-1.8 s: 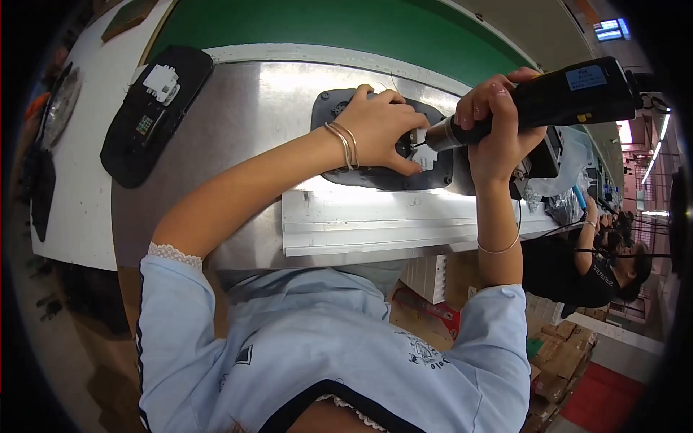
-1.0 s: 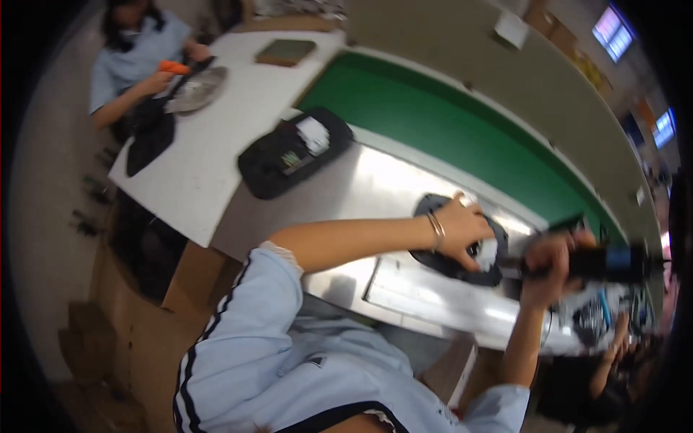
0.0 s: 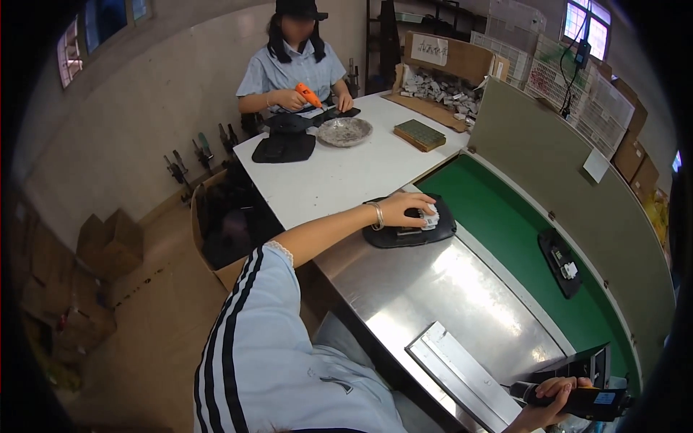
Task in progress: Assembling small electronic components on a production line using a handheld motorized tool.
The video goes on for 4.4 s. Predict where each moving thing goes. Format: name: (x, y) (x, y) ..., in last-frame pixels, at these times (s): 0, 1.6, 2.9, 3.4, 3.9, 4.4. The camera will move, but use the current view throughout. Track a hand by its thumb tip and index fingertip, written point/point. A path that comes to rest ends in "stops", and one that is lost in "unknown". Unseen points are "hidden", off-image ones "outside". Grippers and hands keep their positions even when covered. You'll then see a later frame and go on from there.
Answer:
black electric screwdriver: (574, 399) (619, 385) hidden (576, 288) (615, 382) (611, 360)
black plastic plate with white module: (409, 221) (474, 308) (469, 307) (469, 306) (471, 307) (476, 306)
left hand: (422, 226)/(432, 215) (473, 329)/(502, 304) (474, 332)/(498, 311) (475, 332)/(498, 311) (475, 331)/(498, 311) (480, 332)/(504, 315)
right hand: (572, 387)/(585, 381) (612, 365)/(618, 365) unknown

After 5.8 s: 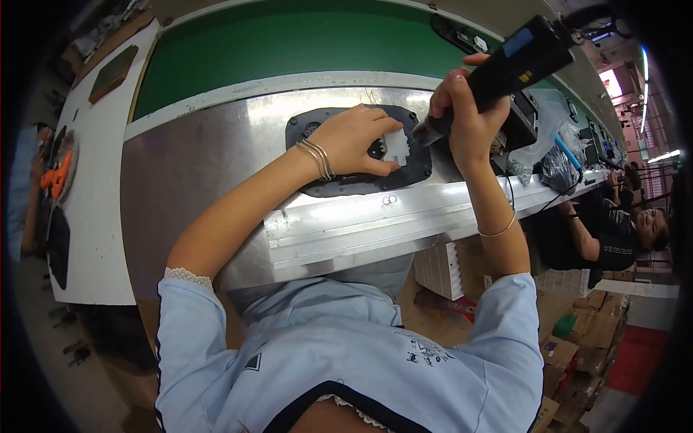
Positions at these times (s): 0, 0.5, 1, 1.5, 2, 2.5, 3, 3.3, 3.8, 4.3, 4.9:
black electric screwdriver: (498, 76) (577, 118) (556, 115) (481, 56) (470, 56) (460, 49) (463, 48) (464, 49) (454, 45) (580, 115) (564, 117)
left hand: (392, 168)/(394, 129) (389, 166)/(392, 127) (390, 164)/(395, 121) (395, 168)/(396, 105) (396, 166)/(395, 103) (397, 165)/(392, 111) (397, 165)/(386, 112) (396, 163)/(389, 113) (397, 165)/(386, 113) (391, 164)/(389, 106) (392, 164)/(391, 106)
right hand: (455, 74)/(464, 60) (551, 95)/(560, 90) (527, 97)/(534, 83) (430, 53)/(440, 33) (423, 55)/(432, 36) (408, 53)/(418, 41) (409, 53)/(421, 35) (410, 54)/(422, 38) (404, 53)/(413, 40) (556, 90)/(563, 84) (544, 97)/(549, 89)

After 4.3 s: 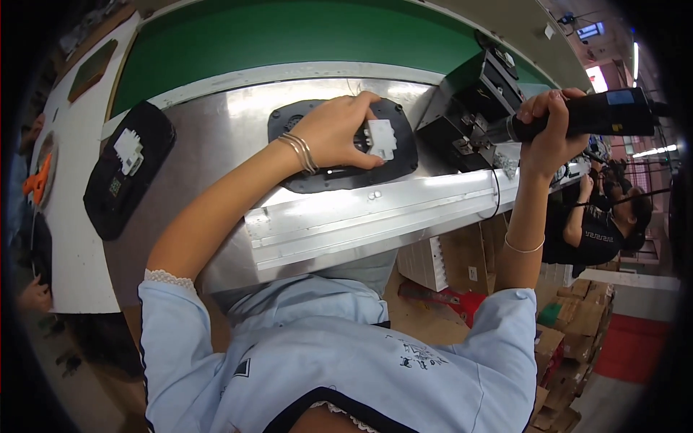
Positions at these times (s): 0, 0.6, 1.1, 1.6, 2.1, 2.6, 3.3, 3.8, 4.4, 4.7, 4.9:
black electric screwdriver: (574, 117) (557, 118) (534, 103) (564, 121) (552, 116) (479, 69) (456, 56) (561, 216) (555, 236) (546, 214) (566, 223)
black plastic plate with white module: (342, 144) (351, 144) (341, 143) (353, 143) (346, 145) (337, 142) (335, 141) (374, 86) outside stops
black plastic plate with white module: (128, 168) (128, 168) (128, 168) (128, 168) (128, 168) (128, 168) (128, 168) (128, 168) (128, 168) (121, 173) (151, 165)
left hand: (377, 161)/(376, 102) (378, 162)/(377, 102) (383, 163)/(380, 104) (381, 162)/(378, 105) (382, 161)/(379, 104) (385, 160)/(382, 105) (385, 159)/(380, 109) (365, 99)/(375, 65) (176, 124)/(183, 96) (128, 173)/(127, 147) (160, 171)/(160, 141)
right hand: (550, 91)/(558, 86) (537, 98)/(543, 90) (503, 78)/(516, 50) (544, 96)/(553, 93) (533, 92)/(541, 78) (436, 61)/(447, 42) (401, 57)/(412, 46) (524, 198)/(536, 176) (539, 221)/(554, 196) (534, 203)/(548, 171) (558, 199)/(577, 169)

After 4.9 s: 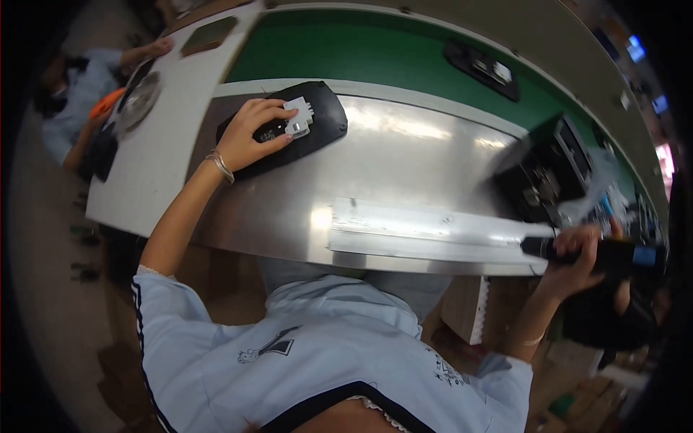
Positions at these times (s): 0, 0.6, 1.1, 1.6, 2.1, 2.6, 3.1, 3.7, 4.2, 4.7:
black electric screwdriver: (599, 254) hidden (559, 65) (477, 12) outside (653, 119) (622, 105) (492, 13) (478, 13) (653, 113)
black plastic plate with white module: (284, 129) (302, 134) (309, 132) (312, 133) (316, 132) stops
left hand: (285, 138)/(292, 115) (327, 162)/(343, 132) (338, 162)/(353, 136) (341, 166)/(358, 138) (345, 163)/(360, 137) (341, 159)/(356, 131) (342, 159)/(357, 131) stops
right hand: (593, 231)/(612, 212) (624, 87)/(637, 86) (507, 37)/(528, 19) (422, 10)/outside (402, 4)/outside (612, 80)/(626, 76) (579, 71)/(592, 63) (425, 10)/outside (401, 21)/(420, 6) (613, 72)/(622, 71)

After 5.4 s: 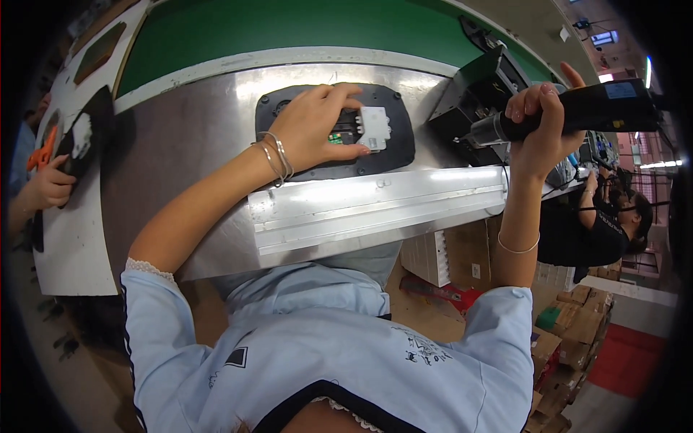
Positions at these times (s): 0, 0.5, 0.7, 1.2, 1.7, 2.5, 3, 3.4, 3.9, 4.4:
black electric screwdriver: (565, 113) (469, 41) (460, 40) (457, 38) (444, 27) (503, 72) (507, 77) (580, 152) (582, 128) (553, 105)
left hand: (365, 150)/(361, 96) (371, 152)/(360, 92) (373, 152)/(360, 93) (374, 152)/(361, 93) (373, 151)/(361, 89) (345, 117)/(344, 112) (353, 97)/(355, 91) (356, 97)/(356, 76) (365, 153)/(369, 117) (368, 154)/(371, 99)
right hand: (546, 86)/(553, 63) (418, 31)/(431, 10) (414, 28)/(423, 9) (407, 31)/(419, 12) (391, 29)/(401, 16) (443, 62)/(460, 45) (446, 63)/(465, 46) (563, 125)/(578, 103) (562, 101)/(571, 97) (523, 80)/(533, 57)

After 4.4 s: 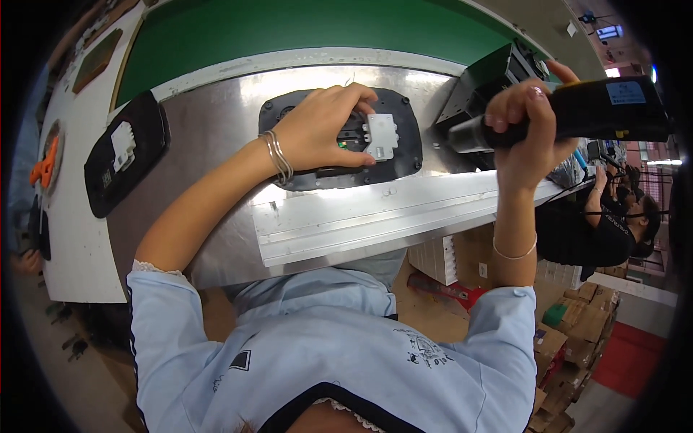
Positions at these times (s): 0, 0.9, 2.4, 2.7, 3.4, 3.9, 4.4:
black electric screwdriver: (563, 114) (487, 66) (541, 265) (517, 245) (524, 293) (542, 269) (544, 262)
black plastic plate with white module: (340, 139) (340, 138) (372, 140) stops
left hand: (370, 160)/(373, 102) (373, 161)/(376, 91) (223, 200)/(186, 145) (169, 366)/(132, 363) (339, 253)/(338, 248) (335, 246)/(334, 242) (340, 276)/(337, 269)
right hand: (532, 87)/(543, 61) (420, 59)/(437, 36) (525, 256)/(535, 221) (514, 239)/(511, 213) (528, 287)/(527, 263) (543, 262)/(544, 237) (517, 256)/(535, 222)

